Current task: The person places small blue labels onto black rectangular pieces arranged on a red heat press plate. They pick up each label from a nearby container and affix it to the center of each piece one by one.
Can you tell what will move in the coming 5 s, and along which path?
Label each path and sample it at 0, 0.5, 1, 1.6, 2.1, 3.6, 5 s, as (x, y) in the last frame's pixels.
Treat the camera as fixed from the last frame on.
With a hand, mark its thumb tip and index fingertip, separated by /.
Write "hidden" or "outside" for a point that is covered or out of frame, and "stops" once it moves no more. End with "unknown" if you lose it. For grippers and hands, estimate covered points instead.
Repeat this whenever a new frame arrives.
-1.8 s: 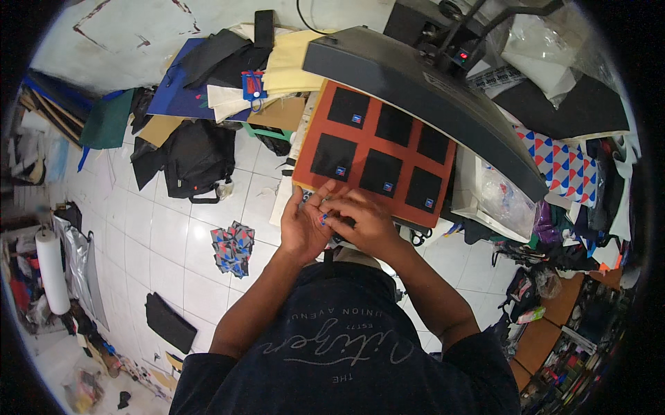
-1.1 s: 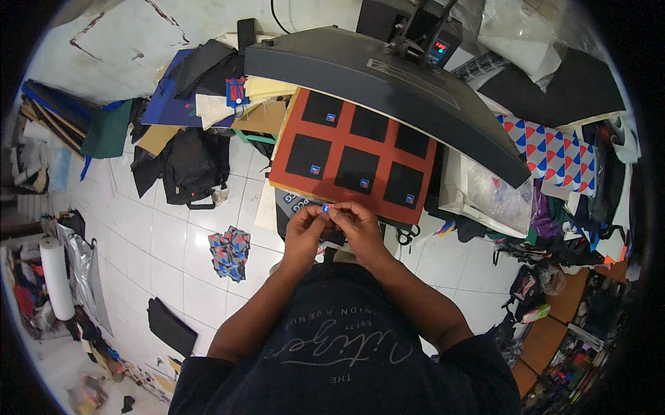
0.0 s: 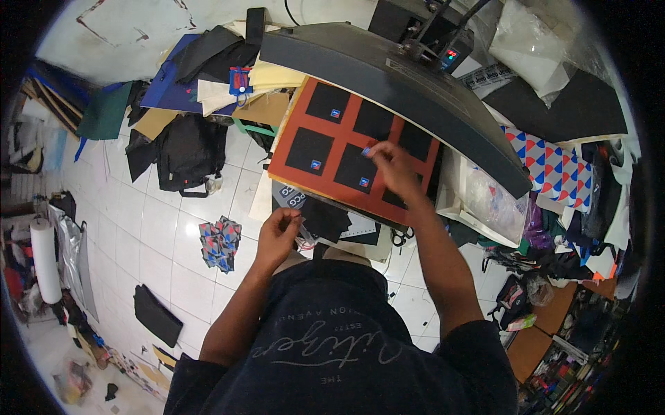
small blue label: (366, 151) (382, 131) stops
left hand: (298, 221)/(298, 216) (241, 284)/(243, 284) (249, 272)/(249, 270) (248, 283)/(247, 281) (249, 275)/(249, 273) (249, 275)/(250, 274) (248, 266)/(248, 264)
right hand: (370, 155)/(370, 155) (388, 129)/(393, 130) (385, 131)/(390, 132) (385, 132)/(390, 134) (384, 132)/(391, 134) (381, 133)/(387, 127) (394, 137)/(398, 130)

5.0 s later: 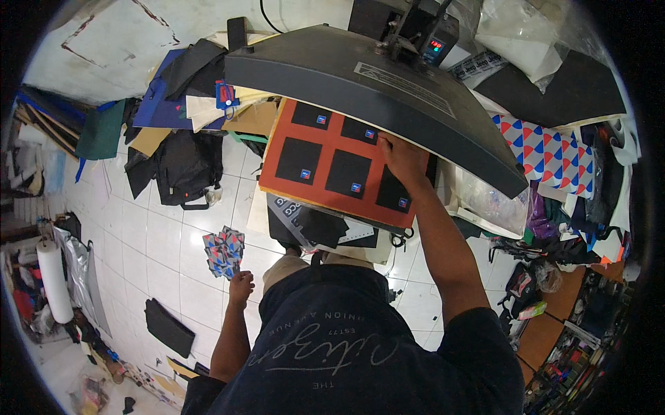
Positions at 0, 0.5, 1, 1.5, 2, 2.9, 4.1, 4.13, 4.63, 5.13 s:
right hand: (386, 138)/(389, 130) (381, 136)/(384, 130) (381, 137)/(383, 130) (376, 137)/(381, 127) (375, 136)/(380, 130) (382, 140)/(385, 135) (381, 138)/(385, 131) (381, 138)/(385, 131) (388, 144)/(393, 139) (336, 249)/(338, 242)

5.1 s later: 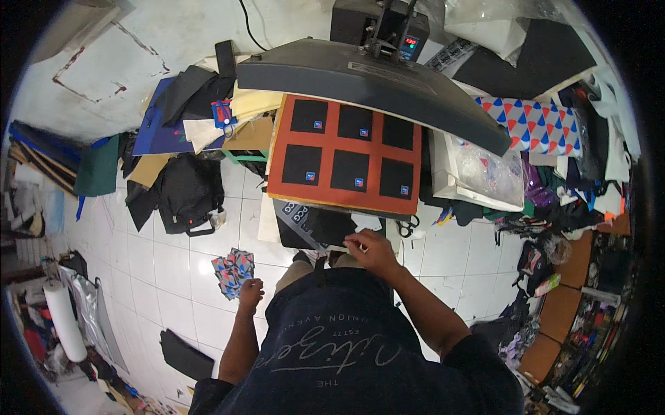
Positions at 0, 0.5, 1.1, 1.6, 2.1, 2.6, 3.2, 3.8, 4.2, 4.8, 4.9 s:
small blue label: hidden hidden hidden hidden hidden hidden (485, 167) (452, 218) (453, 224) (439, 234) (436, 234)
small white-backed label: hidden hidden hidden hidden hidden hidden hidden hidden (452, 229) (440, 240) (438, 240)
left hand: (260, 282)/(261, 282) (246, 299)/(245, 300) (257, 284)/(257, 286) (308, 300)/(307, 301) (323, 323)/(319, 322) (332, 302)/(329, 301) (368, 275)/(362, 273) (442, 201)/(453, 199) (440, 208)/(453, 210) (428, 213)/(439, 208) (427, 212)/(436, 208)
right hand: (348, 244)/(349, 238) (355, 272)/(358, 268) (440, 231)/(441, 228) (471, 173)/(471, 170) (459, 182)/(459, 175) (469, 176)/(468, 172) (487, 165)/(481, 164) (464, 215)/(454, 209) (470, 219)/(460, 210) (450, 229)/(448, 224) (446, 227)/(444, 222)

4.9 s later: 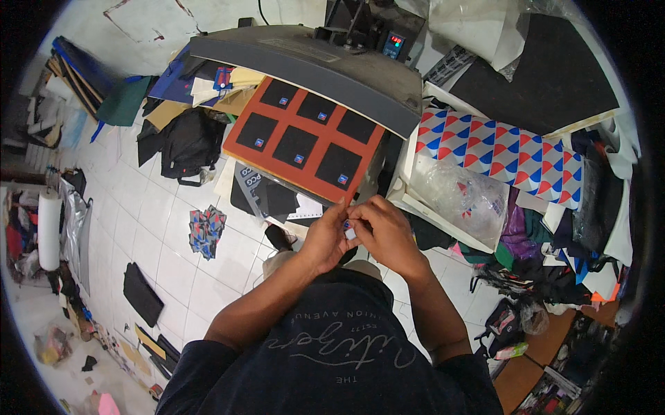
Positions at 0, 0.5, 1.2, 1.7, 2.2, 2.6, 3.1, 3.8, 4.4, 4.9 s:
small blue label: (346, 225) (308, 190) (280, 168) (378, 141) (373, 140) (377, 142) (374, 141) stops
small white-backed label: (350, 234) hidden hidden (212, 213) (215, 218) stops
left hand: (342, 199)/(360, 202) (302, 189)/(306, 190) (258, 172)/(264, 176) (215, 198)/(222, 198) (216, 201)/(225, 204) (216, 202)/(225, 204) (217, 204)/(225, 206) (215, 208)/(222, 208) stops
right hand: (359, 221)/(359, 216) (316, 189)/(318, 189) (289, 168)/(293, 169) (384, 139)/(392, 132) (379, 140)/(386, 134) (383, 143)/(388, 140) (382, 142)/(388, 139) (389, 145)/(399, 144) (372, 142)/(378, 137) (373, 141)/(379, 136)

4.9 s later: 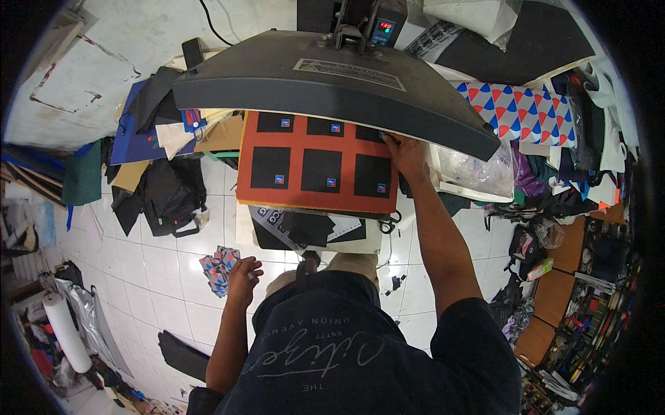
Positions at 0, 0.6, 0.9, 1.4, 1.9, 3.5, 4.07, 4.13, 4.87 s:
dark gray heat press lid with lever handle: (340, 79) (340, 79) (340, 79) (340, 79) (340, 79) (340, 79) (340, 79) (340, 79) (353, 75)
left hand: (250, 259)/(254, 259) (249, 263)/(253, 262) (251, 264)/(255, 263) (251, 263)/(255, 262) (249, 251)/(265, 248) (301, 288)/(300, 287) (280, 293)/(281, 293) (274, 286)/(277, 286) (245, 314)/(249, 314)
right hand: (388, 137)/(391, 129) (395, 126)/(400, 118) (394, 125)/(398, 119) (395, 125)/(396, 117) (400, 137)/(404, 130) (464, 157)/(460, 155) (564, 84)/(562, 72) unknown

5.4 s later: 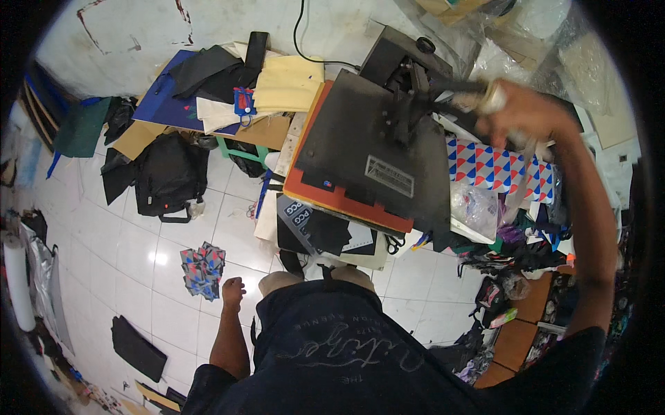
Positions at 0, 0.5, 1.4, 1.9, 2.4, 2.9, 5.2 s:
dark gray heat press lid with lever handle: (379, 150) (361, 147) (365, 150) (352, 148) (355, 142) (351, 141) (365, 158)
left hand: (239, 278)/(242, 278) (369, 195)/(367, 170) (414, 187)/(408, 177) (299, 313)/(292, 310) (302, 336)/(300, 335) (291, 336)/(285, 333) (284, 180)/(299, 174)
right hand: (489, 135)/(484, 115) (377, 220)/(379, 197) (371, 212)/(373, 190) (353, 209)/(363, 192) (358, 207)/(365, 180) (357, 206)/(363, 186) (363, 222)/(376, 202)

